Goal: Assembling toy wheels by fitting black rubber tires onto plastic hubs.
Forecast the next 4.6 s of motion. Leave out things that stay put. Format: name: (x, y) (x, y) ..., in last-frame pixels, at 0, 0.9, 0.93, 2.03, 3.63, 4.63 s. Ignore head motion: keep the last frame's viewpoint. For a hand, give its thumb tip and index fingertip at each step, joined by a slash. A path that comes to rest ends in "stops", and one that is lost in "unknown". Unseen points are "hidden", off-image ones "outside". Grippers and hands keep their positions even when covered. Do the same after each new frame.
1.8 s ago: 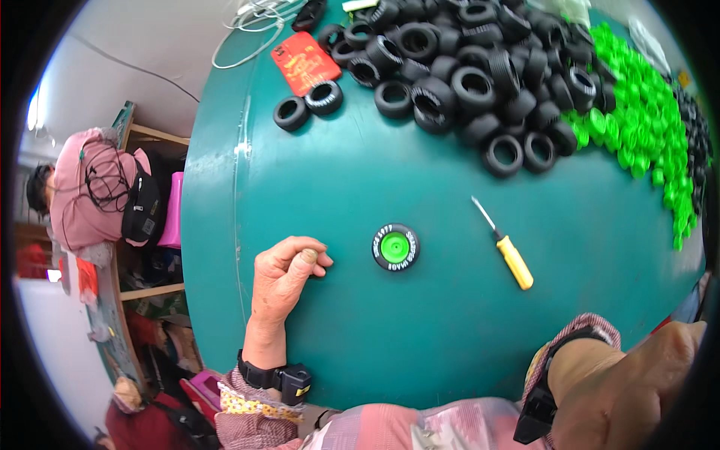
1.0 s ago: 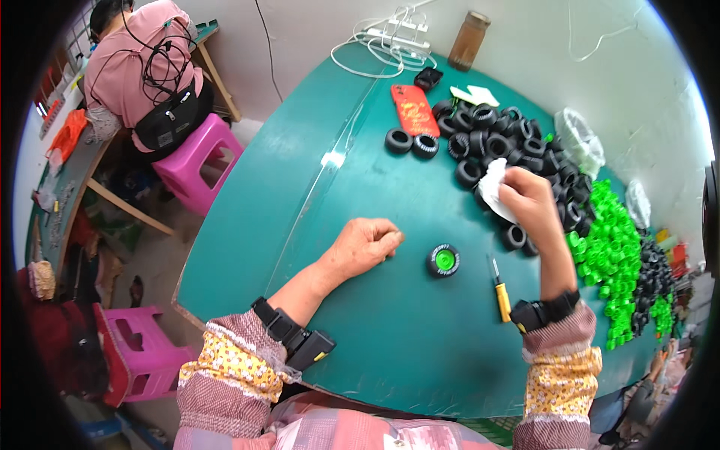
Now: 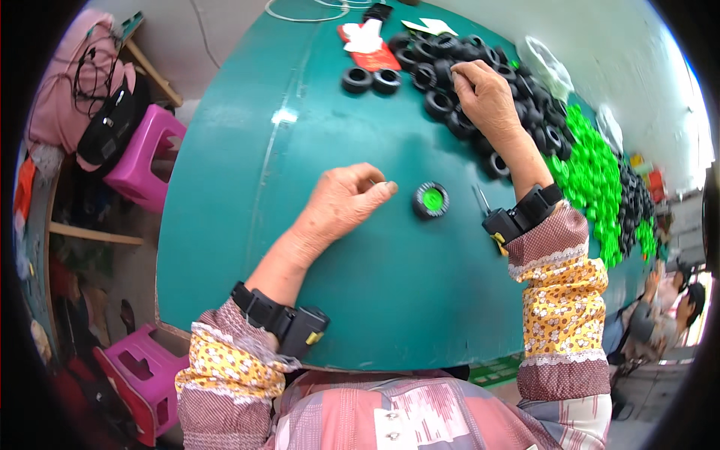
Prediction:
black toy wheel with green hub: (431, 200) (450, 209) (448, 205) (427, 181) (415, 180) (422, 187)
left hand: (389, 193)/(381, 185) (467, 207)/(453, 191) (464, 204)/(451, 191) (435, 161)/(425, 165) (419, 147)/(407, 174) (426, 155)/(413, 175)
right hand: (459, 78)/(457, 71) (465, 201)/(457, 184) (465, 199)/(457, 183) (446, 163)/(425, 173) (424, 167)/(410, 172) (439, 167)/(421, 186)

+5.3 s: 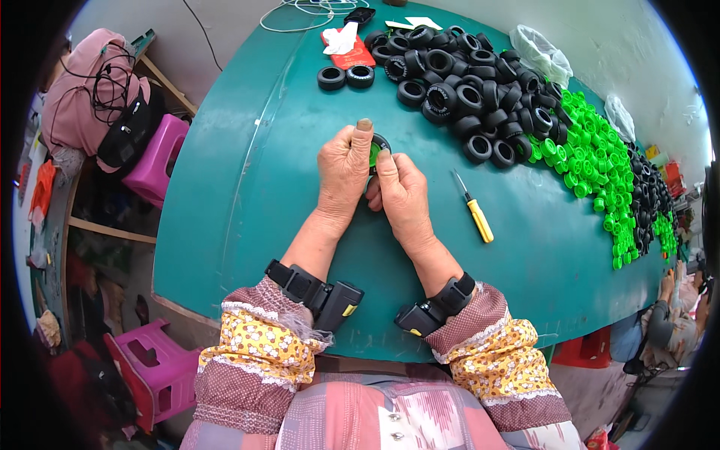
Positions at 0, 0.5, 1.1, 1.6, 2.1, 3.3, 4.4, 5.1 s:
black toy wheel with green hub: (372, 156) (388, 167) (382, 175) (376, 157) (383, 174) (435, 194) (468, 176) (433, 191)
left hand: (367, 122)/(371, 154) (383, 133)/(380, 154) (381, 132)/(379, 156) (356, 126)/(368, 157) (384, 137)/(372, 159) (437, 162)/(436, 189) (464, 157)/(461, 160) (349, 49)/(339, 52)
right hand: (383, 153)/(377, 171) (403, 150)/(381, 170) (391, 148)/(383, 168) (396, 151)/(376, 164) (396, 149)/(385, 173) (455, 181)/(440, 202) (470, 170)/(458, 184) (435, 189)/(440, 194)

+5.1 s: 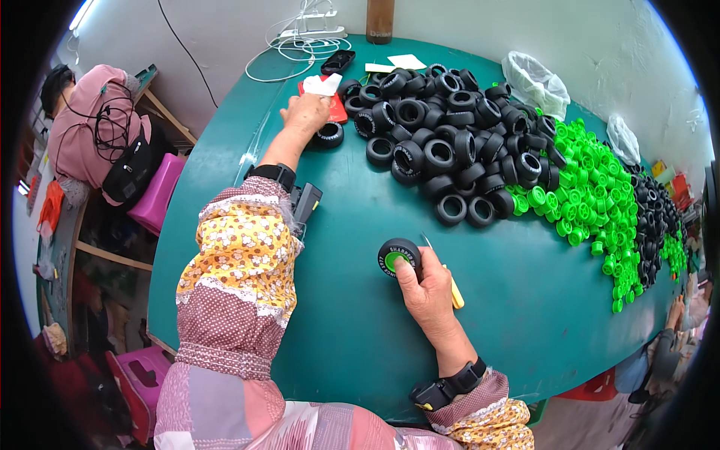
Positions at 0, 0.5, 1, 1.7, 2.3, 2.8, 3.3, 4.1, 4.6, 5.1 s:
black toy wheel with green hub: (398, 259) (404, 244) (410, 236) (416, 228) (408, 262) (414, 260) (413, 267) (398, 249) (410, 255) (411, 252)
crumpled white tissue: (322, 87) (191, 212) (174, 252) stops
left hand: (328, 99)/(319, 101) (192, 227)/(184, 220) (351, 222)/(338, 217) (409, 226)/(417, 208) (410, 259)/(411, 245) (415, 261)/(415, 250) (410, 259)/(409, 250) (406, 243)/(407, 234) (413, 257)/(416, 244) (410, 247)/(414, 240)
right hand: (398, 259)/(408, 260) (403, 244)/(411, 249) (411, 237)/(415, 242) (442, 234)/(434, 227) (418, 263)/(421, 241) (420, 260)/(421, 242) (421, 265)/(424, 250) (414, 249)/(408, 245) (417, 252)/(418, 238) (415, 254)/(417, 239)

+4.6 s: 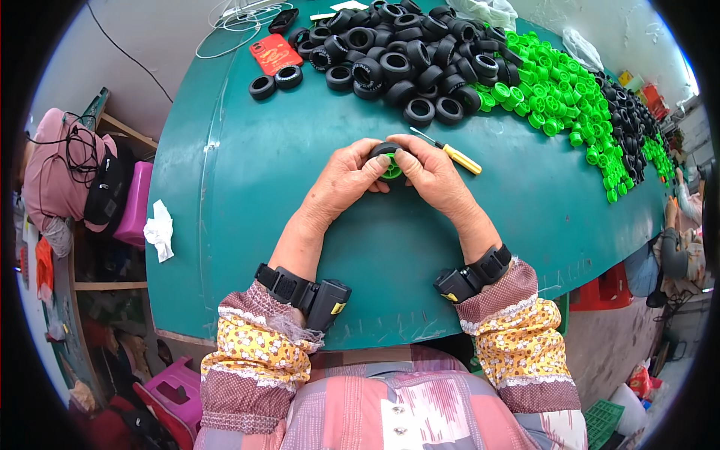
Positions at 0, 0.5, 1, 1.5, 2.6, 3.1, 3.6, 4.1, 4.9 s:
black toy wheel with green hub: (388, 162) (389, 160) (383, 153) (378, 152) (378, 168) (382, 166) (374, 157) (361, 166) hidden
left hand: (391, 160)/(391, 152) (386, 155)/(389, 148) (376, 147)/(380, 141) (379, 163)/(387, 146) (377, 140)/(374, 150) (368, 138)/(374, 146) (364, 129)/(363, 143) (348, 129)/(359, 139) (393, 202)/(401, 202)
right hand: (394, 156)/(392, 145) (392, 159)/(391, 146) (389, 158)/(386, 141) (401, 163)/(392, 136) (385, 146)/(379, 169) (393, 136)/(379, 160) (378, 136)/(373, 157) (363, 142)/(369, 149) (338, 214)/(337, 206)

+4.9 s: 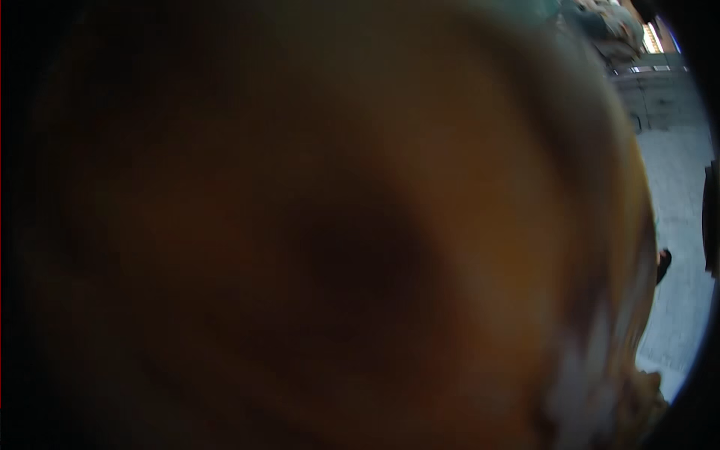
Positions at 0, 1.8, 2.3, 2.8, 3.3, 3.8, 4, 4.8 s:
yellow-handled screwdriver: hidden (102, 176) (102, 185) (99, 199) (104, 197) (94, 196) (93, 199) (86, 192)
left hand: (193, 140)/(202, 133) (58, 187)/(57, 166) (71, 182)/(63, 152) (69, 205)/(56, 164) (76, 203)/(66, 162) (69, 200)/(56, 163) (68, 202)/(54, 164) (68, 185)/(52, 156)
right hand: (124, 216)/(123, 208) (82, 165)/(82, 155) (77, 170)/(77, 155) (69, 182)/(67, 176) (73, 180)/(74, 192) (68, 176)/(77, 201) (67, 176)/(74, 201) (63, 168)/(73, 194)

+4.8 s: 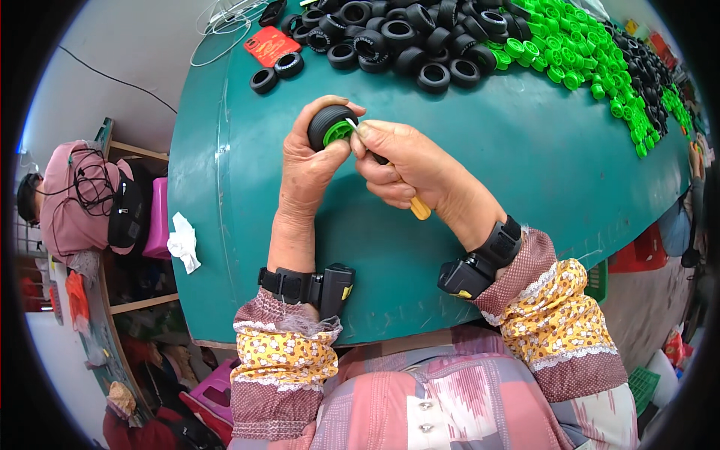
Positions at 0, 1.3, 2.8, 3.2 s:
black toy wheel with green hub: (333, 129) (324, 127) (329, 130) (344, 139)
yellow-handled screwdriver: (388, 170) (387, 153) (384, 164) (389, 165)
left hand: (346, 138)/(346, 103) (340, 125)/(337, 104) (349, 136)/(344, 109) (359, 147)/(358, 121)
right hand: (363, 127)/(363, 155) (377, 134)/(365, 129) (365, 142)/(350, 123) (370, 142)/(359, 112)

